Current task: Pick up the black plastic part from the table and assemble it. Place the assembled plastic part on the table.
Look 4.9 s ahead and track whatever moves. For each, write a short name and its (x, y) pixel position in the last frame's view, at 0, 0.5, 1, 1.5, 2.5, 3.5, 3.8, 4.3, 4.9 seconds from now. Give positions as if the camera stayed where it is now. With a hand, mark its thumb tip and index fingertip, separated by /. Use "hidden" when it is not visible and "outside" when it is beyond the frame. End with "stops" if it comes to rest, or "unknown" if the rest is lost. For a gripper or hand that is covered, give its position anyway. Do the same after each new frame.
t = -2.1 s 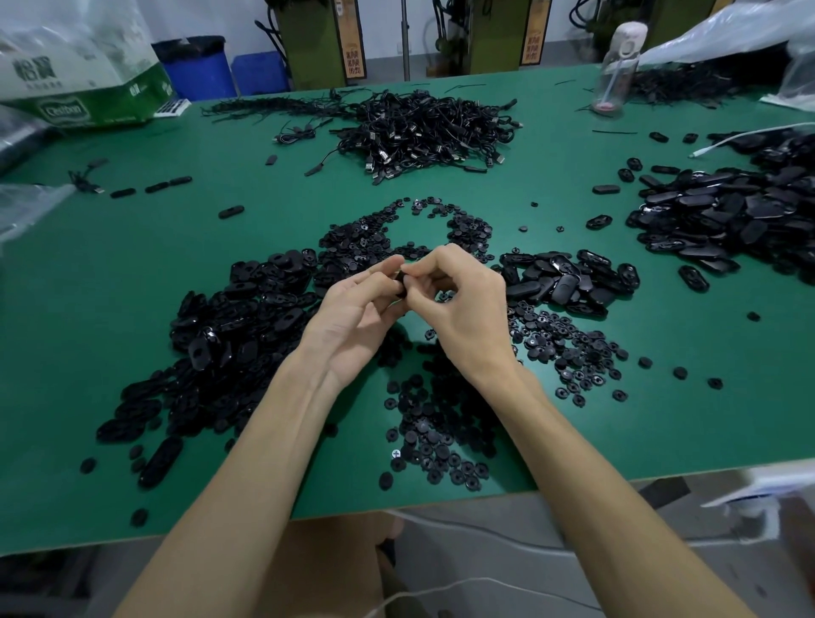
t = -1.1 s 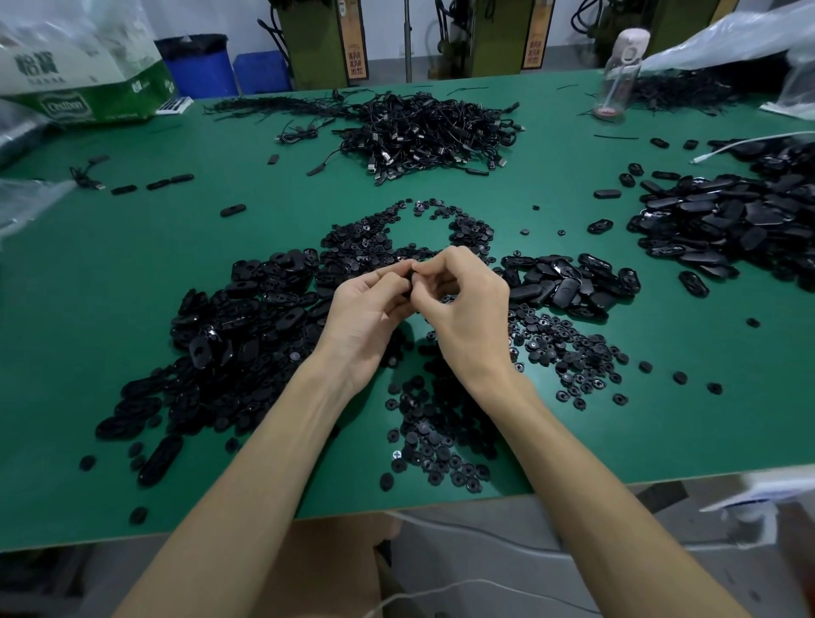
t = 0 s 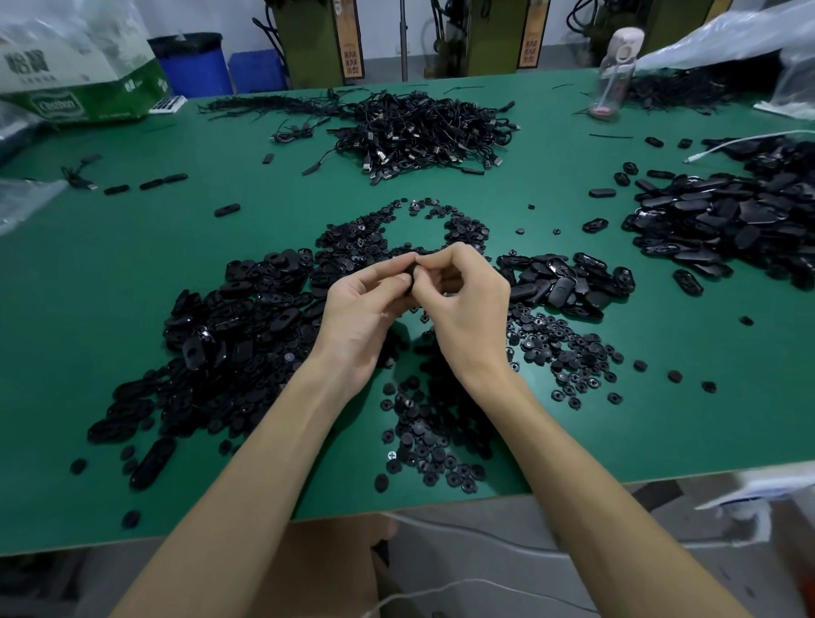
black oval plastic shell: hidden hidden hidden hidden (353, 259) (416, 251) (412, 245) (410, 240) (408, 238)
left hand: (406, 282)/(415, 264) (403, 289)/(408, 271) (409, 280)/(413, 264) (399, 273)/(404, 263) (350, 264)/(350, 261) (413, 258)/(412, 240) (411, 256)/(410, 232) (410, 251)/(409, 227) (407, 250)/(407, 225)
right hand: (419, 272)/(421, 273) (411, 280)/(413, 281) (421, 271)/(421, 269) (430, 265)/(429, 260) (467, 262)/(471, 258) (449, 238)/(450, 246) (443, 241)/(438, 233) (429, 245)/(429, 230) (434, 243)/(431, 227)

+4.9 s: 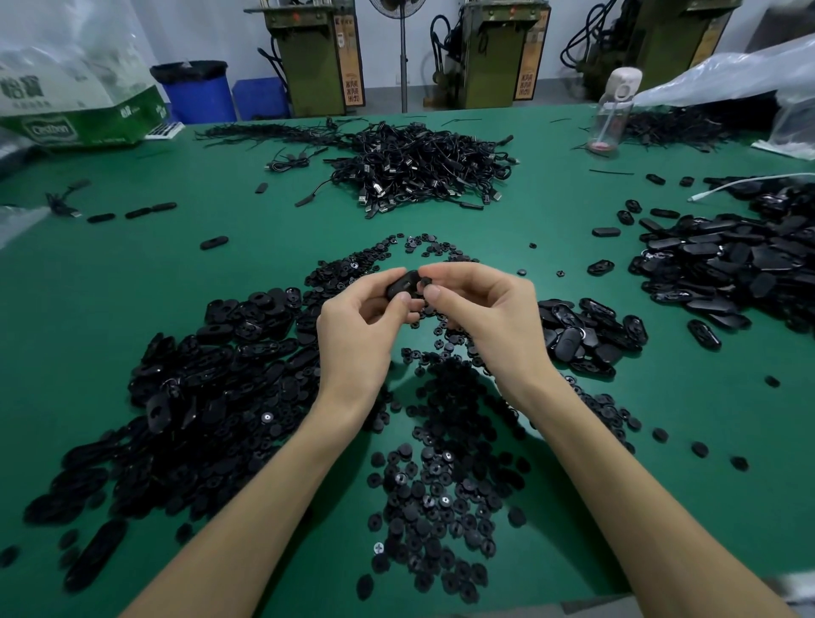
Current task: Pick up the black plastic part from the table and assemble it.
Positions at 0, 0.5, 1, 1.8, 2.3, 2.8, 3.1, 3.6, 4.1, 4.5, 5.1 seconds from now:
black oval plastic shell: (402, 285) (407, 287) (416, 299) (419, 302) (417, 304) (410, 301) (412, 300) (421, 299) (418, 308) (427, 300) (423, 299)
left hand: (402, 297)/(401, 271) (406, 300)/(407, 273) (413, 313)/(420, 284) (415, 311)/(422, 291) (415, 312)/(420, 293) (410, 307)/(413, 292) (407, 305)/(408, 295) (419, 308)/(418, 298) (413, 322)/(416, 310) (420, 310)/(422, 300) (414, 308)/(412, 298)
right hand: (431, 293)/(427, 275) (436, 287)/(434, 276) (437, 304)/(429, 293) (437, 305)/(434, 300) (435, 306)/(431, 302) (429, 302)/(418, 294) (433, 300)/(414, 288) (435, 298)/(429, 290) (424, 317)/(418, 309) (434, 302)/(429, 298) (431, 302)/(425, 288)

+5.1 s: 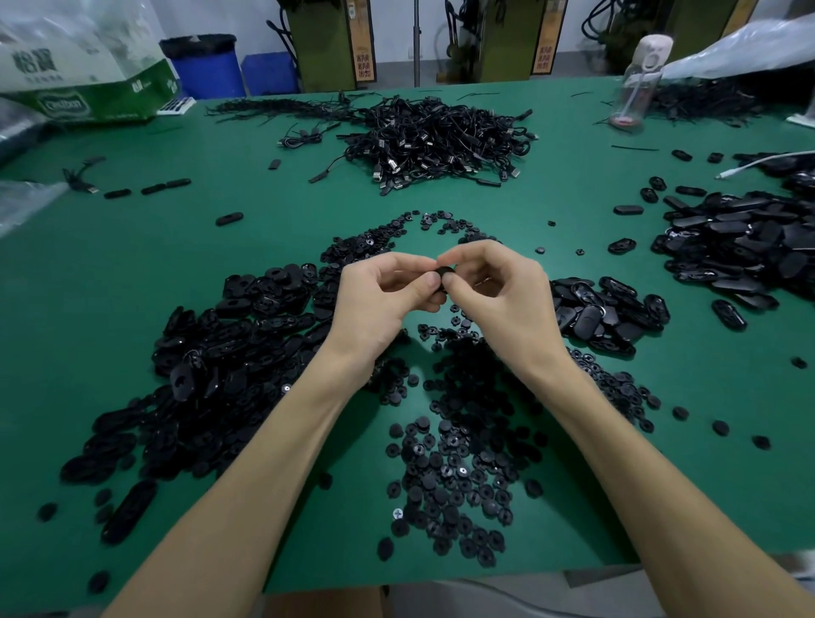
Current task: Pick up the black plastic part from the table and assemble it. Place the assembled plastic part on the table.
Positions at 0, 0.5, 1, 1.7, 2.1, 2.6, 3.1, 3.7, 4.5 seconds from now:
black oval plastic shell: hidden hidden hidden (409, 273) (416, 272) (421, 269) (416, 269) (416, 270) (427, 278)
left hand: (432, 283)/(430, 273) (335, 278)/(340, 262) (347, 275)/(339, 277) (416, 275)/(430, 283) (415, 270)/(437, 278) (422, 274)/(427, 271) (415, 272)/(421, 273) (412, 276)/(424, 275) (422, 291)/(435, 276)
right hand: (450, 277)/(444, 263) (517, 257)/(507, 254) (501, 274)/(493, 263) (470, 295)/(462, 289) (457, 281)/(457, 273) (460, 270)/(451, 262) (458, 267)/(443, 275) (453, 271)/(444, 262) (451, 279)/(453, 273)

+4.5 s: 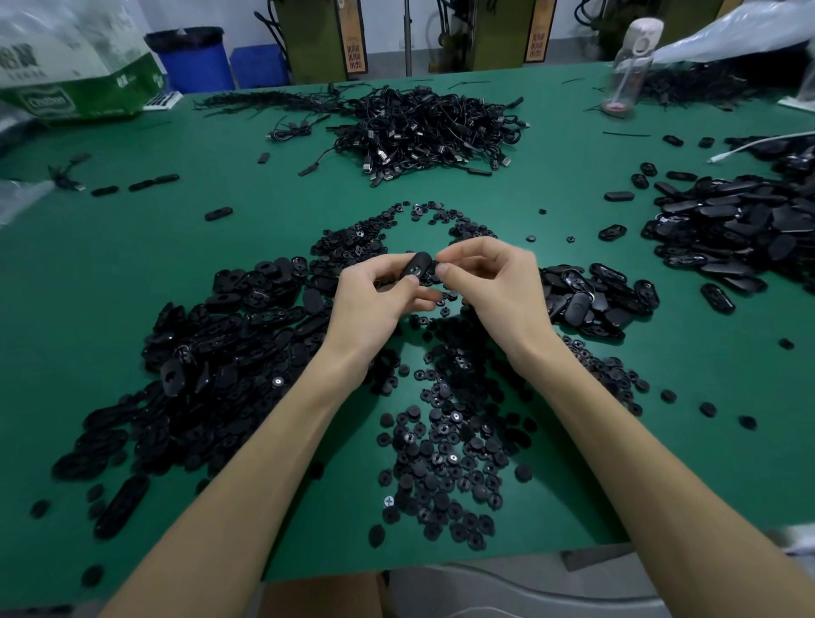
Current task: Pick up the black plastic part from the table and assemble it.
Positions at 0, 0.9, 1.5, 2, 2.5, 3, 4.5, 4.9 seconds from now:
left hand: (411, 282)/(424, 266) (418, 270)/(424, 265) (407, 265)/(413, 270) (414, 269)/(426, 275) (422, 271)/(431, 272) (416, 267)/(429, 273) (422, 284)/(435, 282) (424, 282)/(435, 278)

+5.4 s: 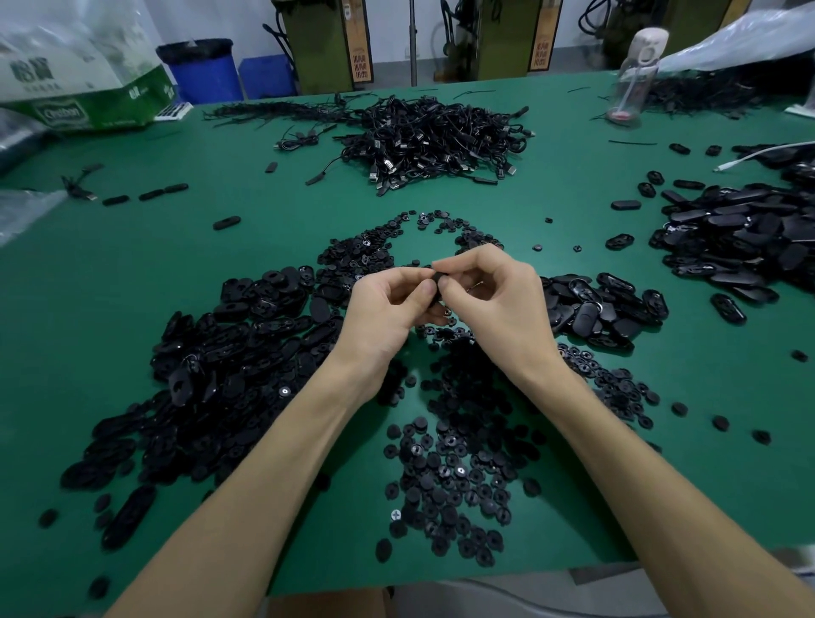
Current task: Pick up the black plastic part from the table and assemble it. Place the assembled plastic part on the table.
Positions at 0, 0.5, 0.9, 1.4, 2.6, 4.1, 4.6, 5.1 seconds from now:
black oval plastic shell: hidden hidden hidden hidden (421, 273) (426, 279) (440, 279) (442, 278)
left hand: (428, 287)/(437, 283) (318, 284)/(324, 237) (287, 305)/(284, 292) (298, 254)/(297, 256) (424, 291)/(420, 260) (406, 274)/(410, 276) (428, 280)/(425, 285) (435, 287)/(425, 286)
right hand: (446, 280)/(437, 270) (513, 255)/(503, 249) (508, 279)/(502, 267) (455, 301)/(443, 293) (451, 278)/(443, 265) (445, 282)/(440, 275) (453, 278)/(454, 271) (455, 273)/(460, 272)

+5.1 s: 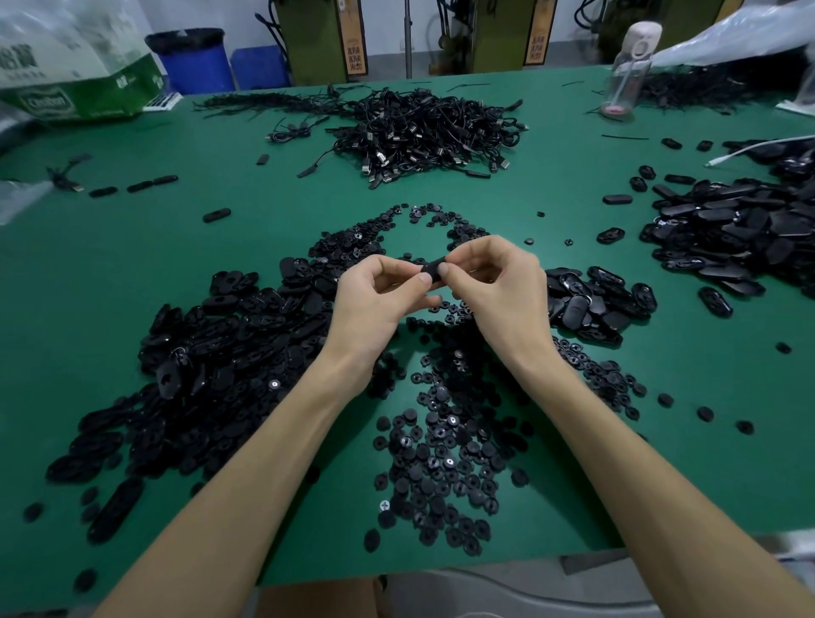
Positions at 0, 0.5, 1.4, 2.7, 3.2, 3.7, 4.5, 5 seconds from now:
black oval plastic shell: hidden hidden hidden hidden (295, 244) (405, 275) (408, 280) (412, 272)
left hand: (425, 279)/(416, 278) (424, 277)/(422, 267) (419, 278)/(426, 269) (258, 315)/(265, 307) (287, 243)/(289, 236) (391, 267)/(393, 261) (394, 286)/(408, 258) (399, 284)/(410, 254)
right hand: (446, 266)/(451, 264) (436, 269)/(433, 266) (434, 269)/(433, 261) (527, 266)/(511, 260) (420, 298)/(420, 257) (433, 301)/(433, 298) (444, 270)/(438, 260) (432, 277)/(436, 265)

